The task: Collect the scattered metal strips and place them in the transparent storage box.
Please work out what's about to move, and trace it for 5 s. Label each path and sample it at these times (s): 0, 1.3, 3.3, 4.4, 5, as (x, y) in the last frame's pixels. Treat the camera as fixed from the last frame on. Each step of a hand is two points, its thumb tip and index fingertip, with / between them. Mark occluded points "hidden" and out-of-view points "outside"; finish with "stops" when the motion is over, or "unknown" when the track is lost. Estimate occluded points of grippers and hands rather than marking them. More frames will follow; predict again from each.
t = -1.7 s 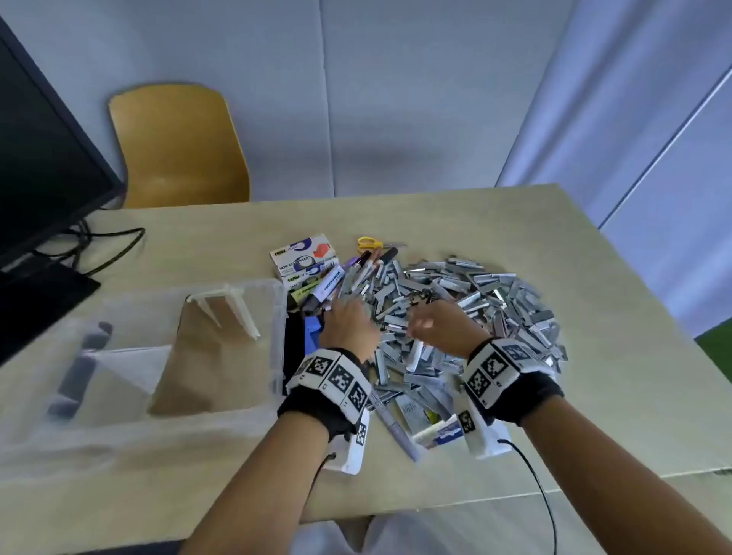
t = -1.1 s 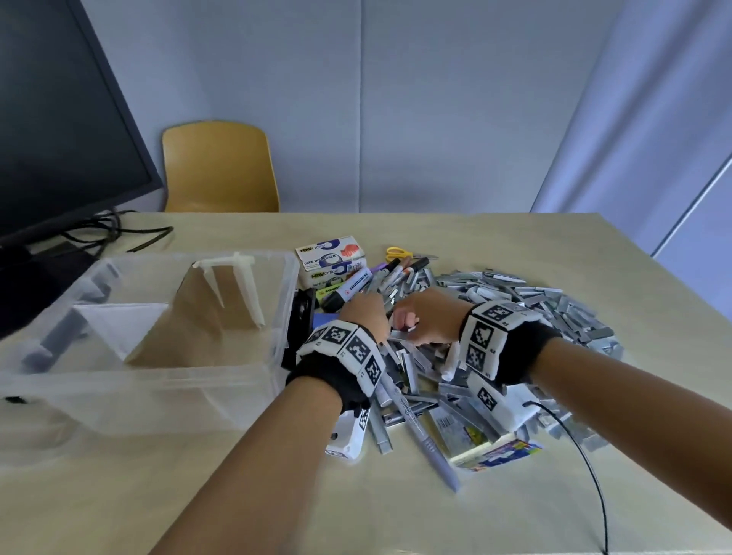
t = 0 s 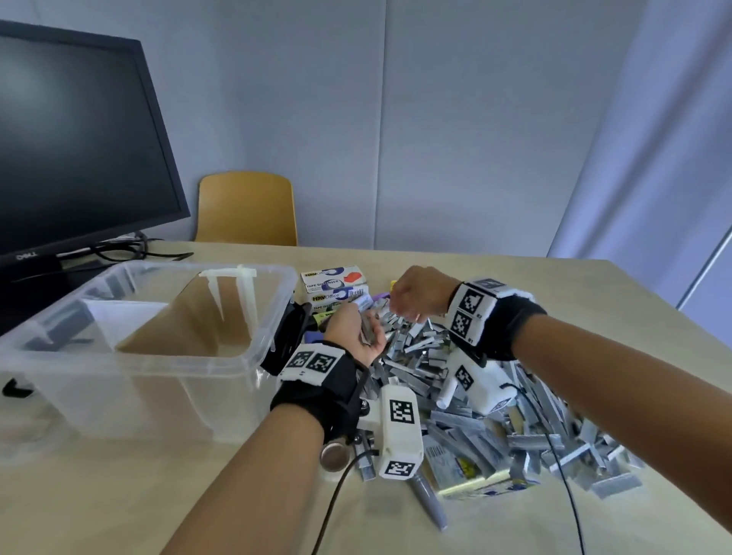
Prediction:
left hand: (365, 301)/(376, 309) (354, 308)/(364, 314) (386, 294)/(382, 306) (166, 283)/(168, 281) (161, 298)/(168, 302)
right hand: (398, 307)/(394, 316) (386, 308)/(376, 303) (418, 304)/(423, 315) (221, 230)/(232, 250) (216, 283)/(213, 285)

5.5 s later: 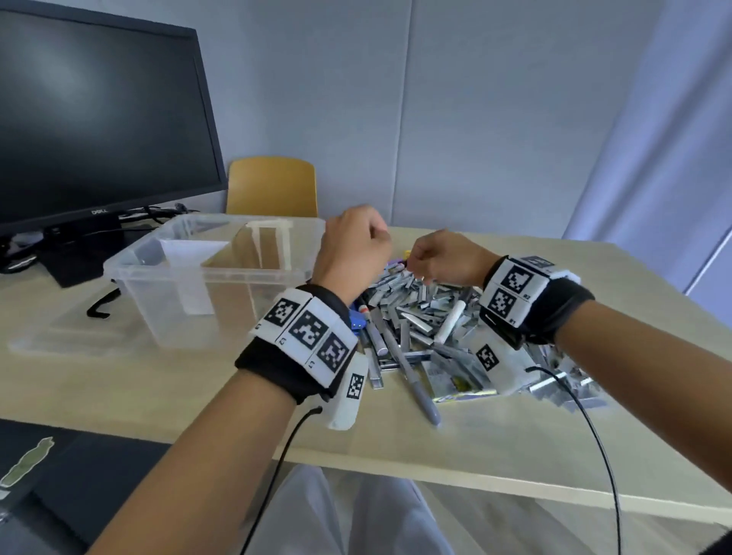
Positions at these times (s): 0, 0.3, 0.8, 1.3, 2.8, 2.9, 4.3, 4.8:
left hand: (371, 230)/(381, 240) (402, 301)/(402, 307) (392, 307)/(389, 309) (387, 278)/(387, 283) (404, 303)/(392, 305) (401, 304)/(393, 304) (409, 261)/(406, 263) unknown
right hand: (412, 265)/(412, 274) (436, 323)/(433, 324) (409, 320)/(427, 326) (421, 310)/(426, 308) (427, 303)/(429, 298) (429, 304)/(430, 302) (424, 276)/(426, 272) (451, 269)/(464, 268)

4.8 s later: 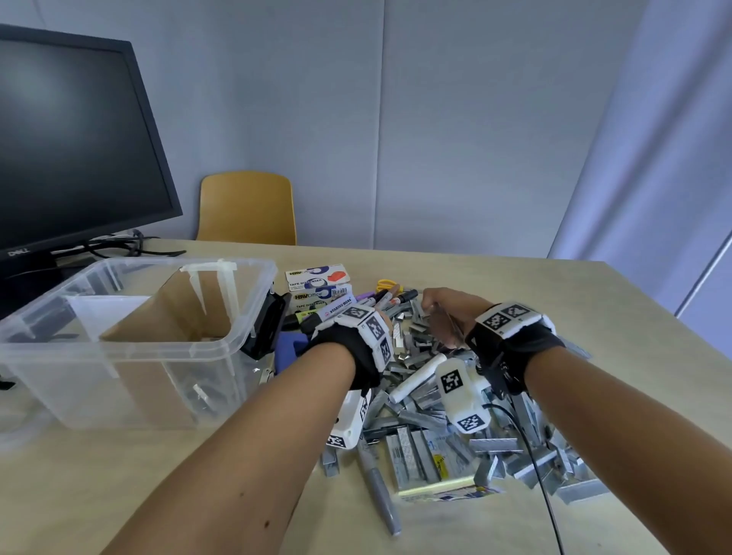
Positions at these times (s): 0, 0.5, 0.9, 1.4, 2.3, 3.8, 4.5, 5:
bunch of metal strips: (377, 306) (386, 299) (329, 234) (208, 307) hidden hidden hidden hidden
bunch of metal strips: (447, 324) (448, 320) (408, 292) (255, 266) hidden hidden hidden hidden
right hand: (424, 310)/(436, 312) (429, 308)/(432, 316) (394, 276)/(398, 293) (236, 240)/(233, 259) (178, 309)/(176, 341) (436, 346)/(440, 346) (439, 331)/(442, 337) (432, 368)/(436, 376)

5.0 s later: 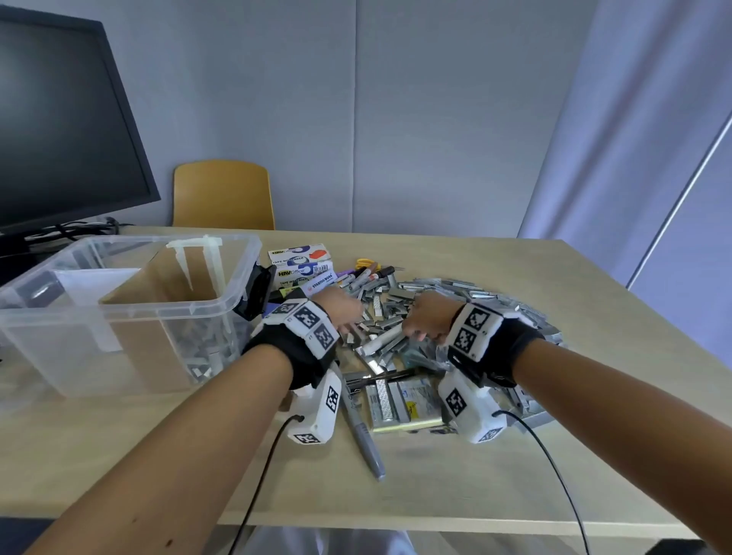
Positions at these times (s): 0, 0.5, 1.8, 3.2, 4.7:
bunch of metal strips: hidden hidden hidden (428, 268) (165, 263)
left hand: (356, 312)/(351, 316) (375, 298)/(377, 295) (372, 240)/(366, 245) (381, 289)/(377, 289) (95, 276)/(101, 284)
right hand: (407, 331)/(412, 337) (419, 283)/(431, 288) (402, 257)/(413, 264) (423, 265)/(426, 264) (174, 263)/(177, 263)

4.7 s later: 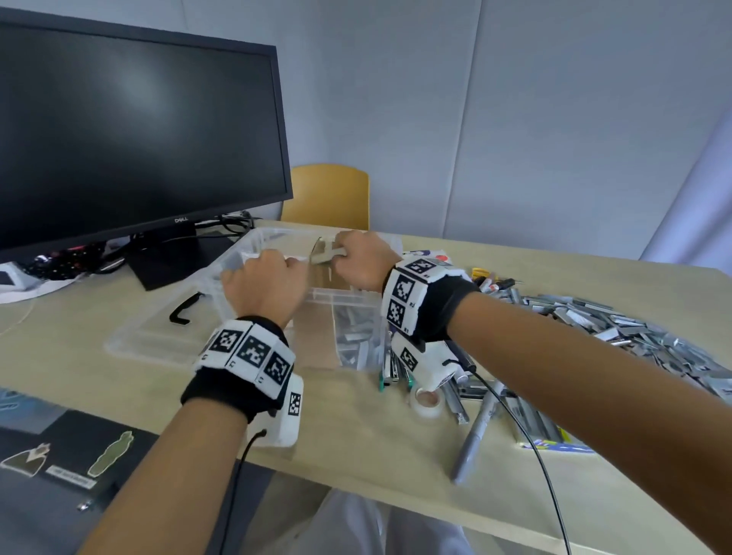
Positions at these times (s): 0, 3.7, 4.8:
bunch of metal strips: hidden (619, 327) (470, 258)
left hand: (282, 261)/(278, 268) (506, 338)/(497, 338) (365, 209)/(390, 221)
right hand: (337, 256)/(334, 256) (600, 307)/(601, 315) (462, 242)/(464, 246)

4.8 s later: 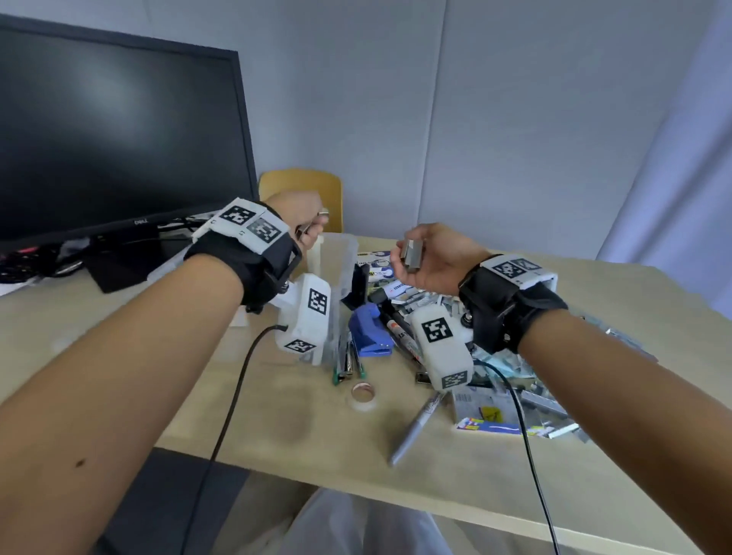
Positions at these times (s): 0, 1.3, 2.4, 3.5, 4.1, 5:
bunch of metal strips: hidden hidden (424, 284) (420, 291) (404, 298) (422, 295)
left hand: (315, 208)/(336, 219) (250, 235)/(269, 241) (412, 288)/(419, 287) (414, 274)/(427, 280) (402, 283)/(407, 281) (415, 278)/(431, 275)
right hand: (406, 238)/(406, 242) (334, 240)/(324, 248) (459, 316)/(457, 313) (432, 263)/(438, 264) (440, 327)/(433, 319) (449, 319)/(466, 315)

